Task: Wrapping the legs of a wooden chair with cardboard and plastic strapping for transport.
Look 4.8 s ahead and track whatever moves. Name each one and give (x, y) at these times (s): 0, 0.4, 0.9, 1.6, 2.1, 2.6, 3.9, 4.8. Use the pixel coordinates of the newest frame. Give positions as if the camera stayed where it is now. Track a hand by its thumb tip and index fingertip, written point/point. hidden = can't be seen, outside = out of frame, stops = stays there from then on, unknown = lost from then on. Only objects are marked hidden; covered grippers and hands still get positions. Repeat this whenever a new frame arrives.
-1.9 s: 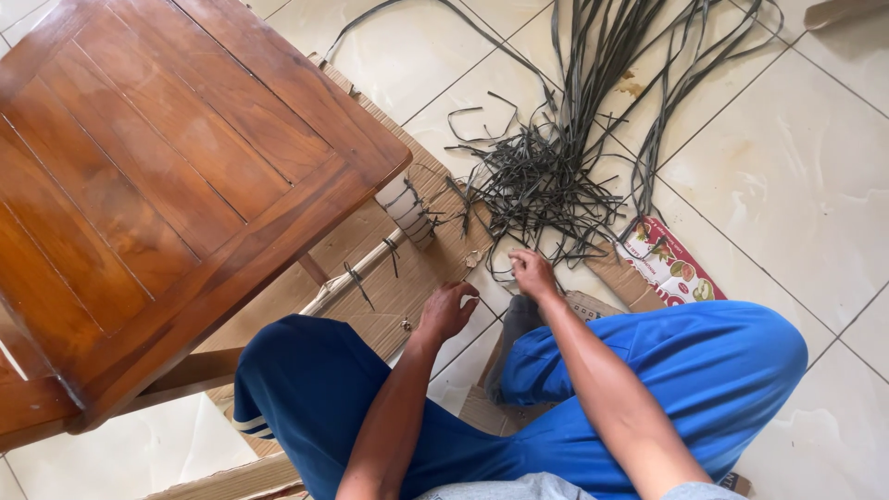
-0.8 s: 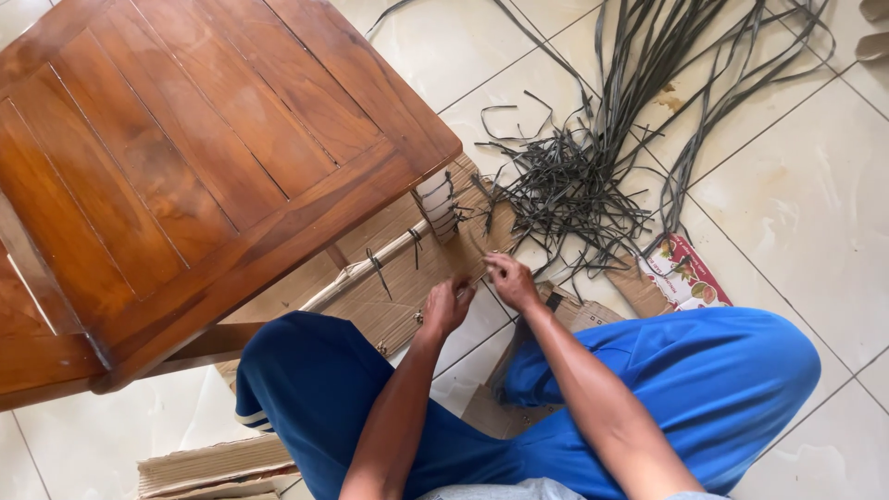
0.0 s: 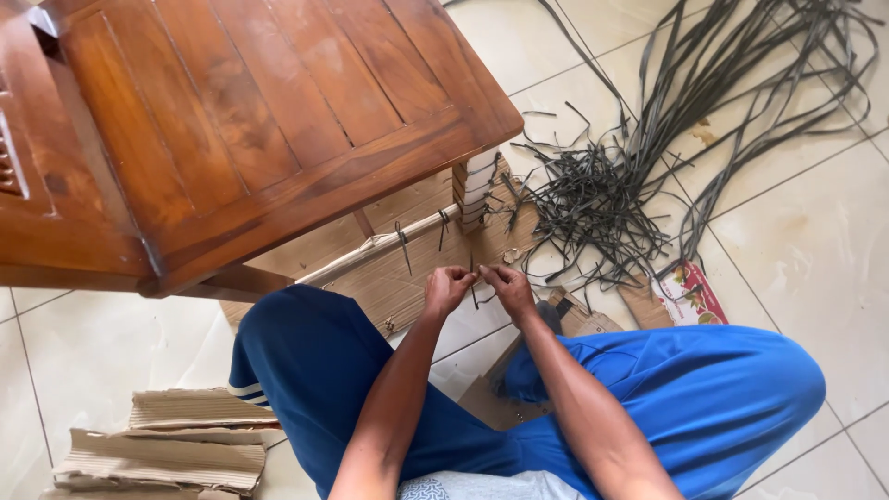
short black plastic strap: (472, 276) (455, 274) (435, 289) (392, 311) (417, 322) (410, 319) (365, 316) (321, 316)
left hand: (473, 277)/(472, 280) (466, 290)/(465, 292) (427, 296)/(436, 281) (394, 332)/(401, 330) (414, 352)/(421, 352) (395, 343)/(396, 337) (318, 308)/(324, 306) (325, 309)/(331, 314)
right hand: (479, 268)/(478, 270) (456, 271)/(457, 271) (434, 283)/(434, 285) (386, 287)/(387, 290) (410, 258)/(410, 262) (411, 254)/(412, 260) (389, 310)/(394, 311) (402, 295)/(405, 296)

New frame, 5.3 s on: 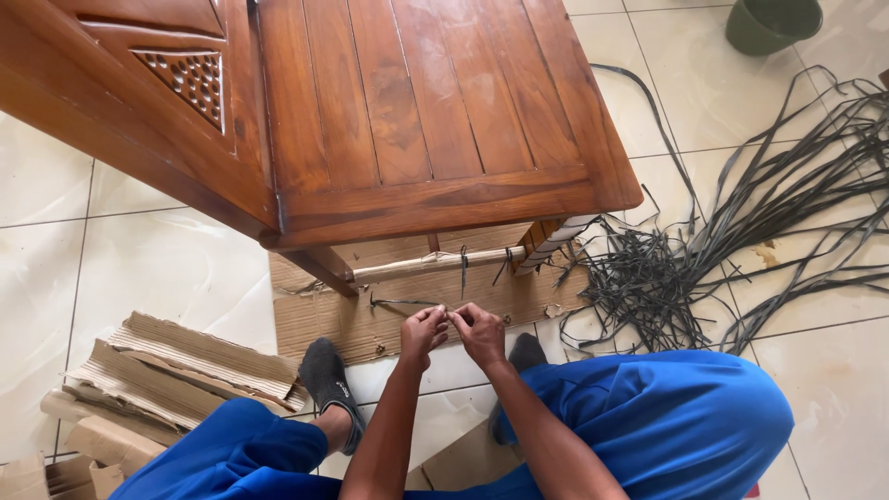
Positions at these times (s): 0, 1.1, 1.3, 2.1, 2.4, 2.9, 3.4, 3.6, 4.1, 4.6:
short black plastic strap: (406, 303) (424, 303) (432, 311) (454, 290) (458, 285) stops
left hand: (442, 307)/(443, 308) (434, 324)/(440, 318) (434, 323)/(441, 320) (451, 292)/(445, 274) (458, 290)/(449, 271) (456, 285)/(448, 270) (457, 284)/(451, 270) (459, 287)/(455, 272) (453, 282)/(450, 267) (460, 280)/(461, 271)
right hand: (452, 316)/(454, 316) (443, 330)/(443, 327) (440, 329)/(442, 327) (461, 286)/(459, 288) (466, 281)/(471, 280) (465, 280)/(462, 281) (461, 283)/(459, 278) (464, 285)/(462, 279) (467, 283)/(460, 279) (466, 277)/(461, 273)

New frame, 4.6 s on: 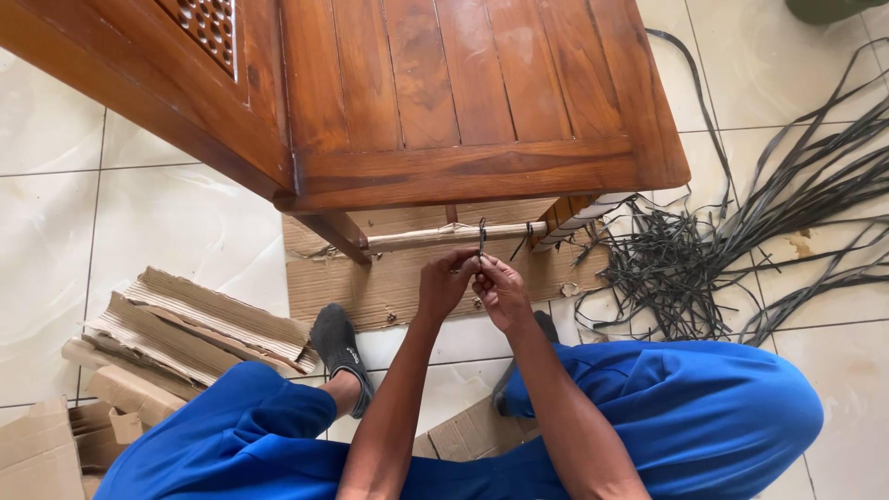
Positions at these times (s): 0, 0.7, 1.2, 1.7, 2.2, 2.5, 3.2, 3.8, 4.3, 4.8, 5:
short black plastic strap: (476, 264) (470, 262) (474, 263) (480, 278) (503, 288) (513, 296) (469, 272) (456, 293) (445, 297) (447, 305) (458, 309)
left hand: (477, 263)/(478, 253) (468, 254)/(467, 253) (473, 260)/(473, 257) (479, 281)/(487, 266) (503, 300)/(500, 299) (512, 310)/(507, 310) (466, 271)/(475, 289) (442, 268)/(452, 276) (405, 251)/(411, 247) (431, 258)/(428, 252) (466, 277)/(463, 273)
right hand: (482, 259)/(477, 255) (474, 264)/(474, 262) (477, 264)/(477, 261) (481, 271)/(482, 268) (506, 268)/(513, 269) (518, 273)/(524, 270) (487, 274)/(483, 281) (461, 299)/(461, 306) (467, 313)/(471, 318) (472, 313)/(473, 311) (474, 287)/(466, 280)

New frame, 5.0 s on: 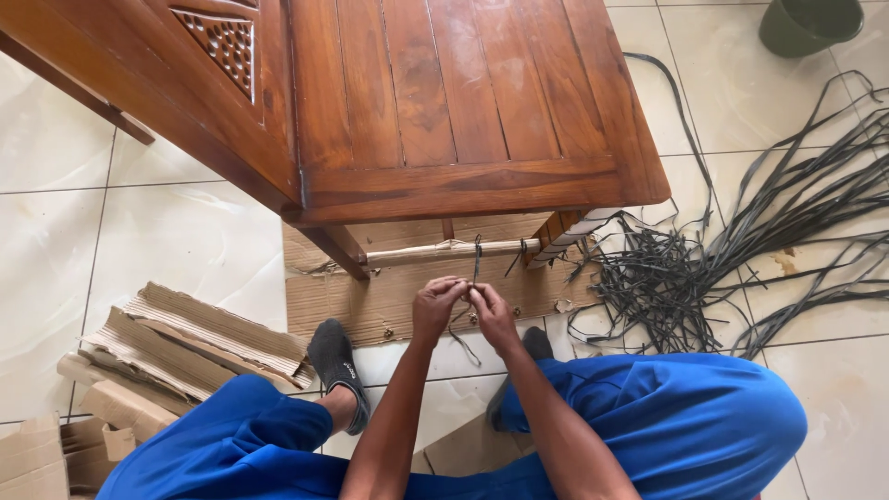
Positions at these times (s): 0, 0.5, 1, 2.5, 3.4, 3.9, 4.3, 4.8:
short black plastic strap: (457, 317) (469, 308) (470, 319) (428, 293) (434, 290) (429, 290) (433, 292) (436, 294)
left hand: (464, 286)/(461, 282) (442, 269)/(440, 267) (427, 243)/(421, 245) (425, 241)/(417, 246) (417, 240)/(418, 239) (427, 237)/(417, 234) stops
right hand: (472, 296)/(464, 289) (462, 294)/(462, 299) (460, 291)/(461, 298) (433, 262)/(432, 259) (442, 259)/(437, 252) (432, 256)/(428, 254) (436, 257)/(430, 258) (436, 259)/(435, 260)

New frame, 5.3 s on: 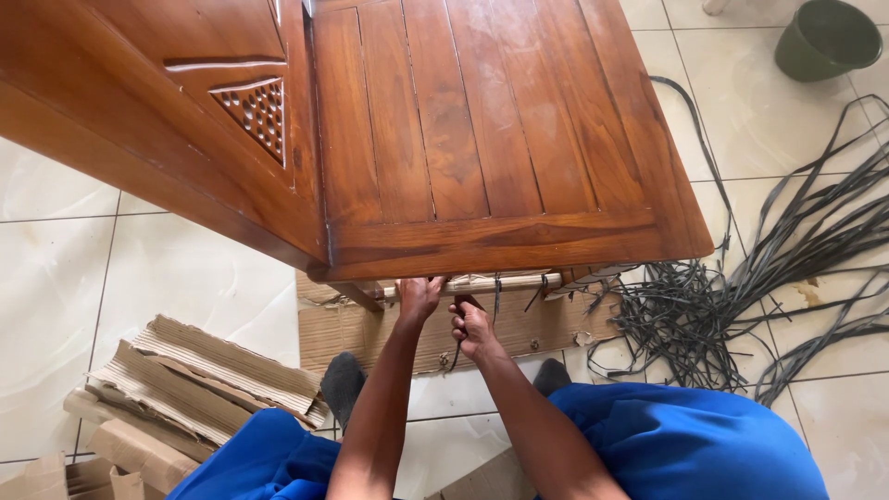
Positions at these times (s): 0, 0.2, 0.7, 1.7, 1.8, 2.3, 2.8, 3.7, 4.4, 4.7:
short black plastic strap: (460, 336) (460, 339) (463, 347) (459, 342) (460, 346) (460, 327) (451, 296) (453, 281) (452, 292) (451, 292)
right hand: (457, 304)/(457, 302) (458, 304)/(459, 301) (462, 306)/(460, 306) (456, 298)/(458, 303) (456, 300)/(458, 306) (457, 309)/(455, 307) (451, 302)/(450, 309) (459, 262)/(464, 272) (458, 317)/(455, 308) (456, 305)/(463, 296)

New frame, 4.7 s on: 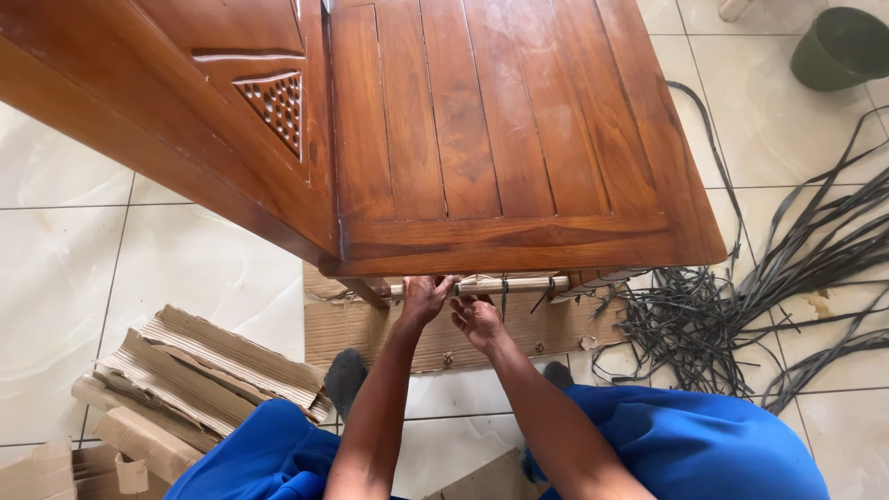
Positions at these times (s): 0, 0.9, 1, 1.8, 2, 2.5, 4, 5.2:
right hand: (462, 302)/(469, 293) (458, 308)/(452, 305) (456, 310)/(453, 311) (458, 308)/(463, 313) (458, 308)/(462, 314) (455, 302)/(458, 303) (462, 287)/(462, 287) (464, 287)/(460, 292)

